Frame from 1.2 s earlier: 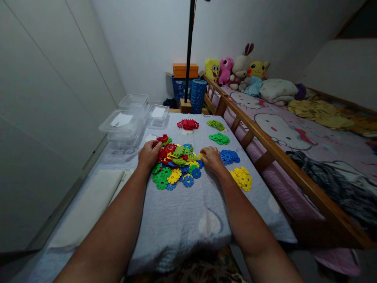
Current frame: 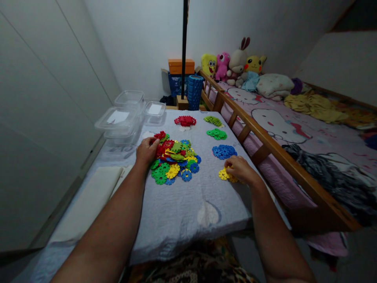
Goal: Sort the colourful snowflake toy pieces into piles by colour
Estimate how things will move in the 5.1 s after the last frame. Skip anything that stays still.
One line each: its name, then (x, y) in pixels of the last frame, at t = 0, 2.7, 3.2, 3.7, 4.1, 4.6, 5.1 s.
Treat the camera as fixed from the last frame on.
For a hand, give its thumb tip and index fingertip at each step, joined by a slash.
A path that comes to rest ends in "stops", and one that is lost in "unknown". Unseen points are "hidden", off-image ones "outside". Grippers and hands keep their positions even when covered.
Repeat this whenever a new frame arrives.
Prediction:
lime green snowflake piece: (177, 147) (177, 147) (177, 147) (177, 147) (177, 148) (189, 135) (191, 132)
red snowflake piece: hidden hidden hidden hidden hidden (181, 136) (189, 136)
right hand: (228, 169)/(225, 169) (216, 126)/(214, 125) (212, 125)/(210, 123) (199, 129)/(198, 130) (179, 152)/(180, 144) (193, 139)/(191, 132) (193, 136)/(193, 131)

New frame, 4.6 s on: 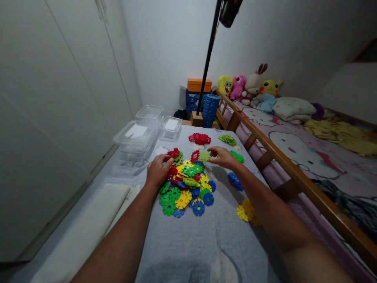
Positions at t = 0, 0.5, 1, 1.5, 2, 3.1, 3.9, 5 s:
lime green snowflake piece: (204, 156) (207, 152) (209, 146) (225, 139) (224, 139) hidden hidden hidden
red snowflake piece: (196, 156) (204, 157) (203, 156) (203, 156) (203, 156) (203, 156) (209, 138) (209, 139)
right hand: (208, 160)/(206, 152) (208, 157)/(208, 152) (212, 150)/(213, 146) (227, 143)/(228, 138) (226, 145)/(224, 144) (206, 158)/(208, 154) (214, 140)/(210, 137) (223, 144)/(222, 143)

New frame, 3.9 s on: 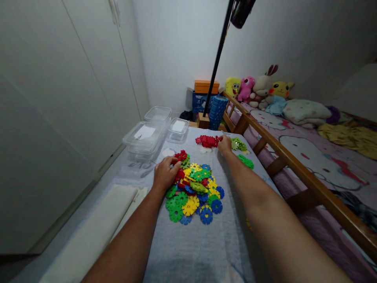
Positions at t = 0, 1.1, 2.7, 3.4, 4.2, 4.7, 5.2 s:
red snowflake piece: (180, 156) (180, 156) (182, 155) (215, 139) (210, 138) (208, 139) hidden
left hand: (179, 163)/(179, 163) (179, 163)/(179, 163) (168, 155)/(174, 155) (173, 157)/(177, 161) stops
right hand: (221, 143)/(218, 139) (231, 148)/(230, 147) (185, 160)/(184, 155) (215, 141)/(217, 138) (210, 139)/(211, 138) (211, 139)/(209, 136) unknown

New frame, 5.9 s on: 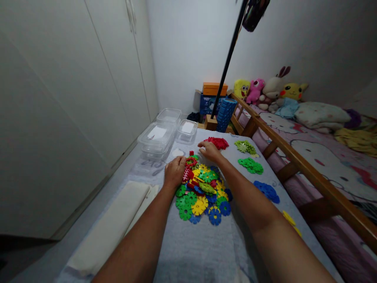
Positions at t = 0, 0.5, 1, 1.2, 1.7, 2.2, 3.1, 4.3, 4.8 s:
small red connector block: (191, 153) (192, 153) (226, 148) (224, 149) (223, 148) hidden hidden hidden hidden
red square-holed snowflake piece: (191, 162) (191, 162) (191, 162) (191, 162) (191, 162) (190, 162) (191, 159) (212, 145) hidden
right hand: (201, 150)/(197, 147) (195, 155)/(191, 154) (225, 150)/(223, 148) (224, 152)/(224, 150) (224, 152)/(221, 148) (196, 163)/(196, 160) (197, 160)/(198, 158) (209, 148)/(212, 145) (206, 152)/(204, 148)

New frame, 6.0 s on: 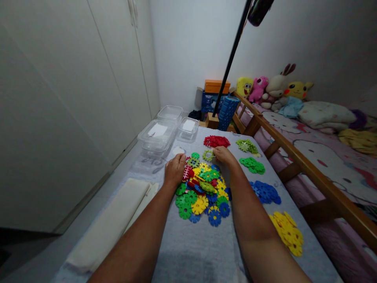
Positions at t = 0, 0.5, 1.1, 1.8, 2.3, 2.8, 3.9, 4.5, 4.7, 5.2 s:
lime green snowflake piece: (208, 156) (208, 156) (244, 143) (246, 143) hidden hidden hidden hidden hidden hidden
lime green snowflake piece: (193, 163) (193, 163) (193, 163) (193, 163) (193, 163) (193, 162) (252, 147) (251, 149) (249, 148) hidden
right hand: (211, 153)/(215, 156) (211, 163)/(213, 158) (244, 145)/(246, 144) (246, 144)/(248, 143) (206, 159)/(204, 159) (195, 167)/(194, 161) (254, 149)/(255, 148) (251, 154)/(253, 149) (249, 152)/(251, 148) (233, 147)/(231, 144)

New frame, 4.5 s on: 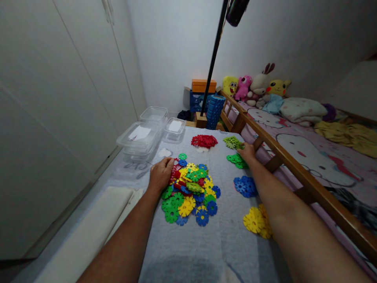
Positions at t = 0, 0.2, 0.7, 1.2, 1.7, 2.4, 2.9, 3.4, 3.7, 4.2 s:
green snowflake piece: (183, 156) (183, 156) (183, 156) (183, 156) (183, 156) (232, 156) (232, 159) hidden hidden hidden
blue snowflake piece: (183, 163) (183, 163) (183, 163) (183, 163) (183, 163) (183, 163) (183, 163) (183, 163) (184, 163) (217, 166)
right hand: (238, 150)/(240, 146) (236, 149)/(238, 145) (220, 144)/(218, 142) (187, 157)/(181, 152) (188, 159)/(183, 154) (233, 155)/(234, 155) (234, 159)/(232, 157) (186, 162)/(183, 158) (185, 165)/(182, 161) (214, 162)/(209, 161)

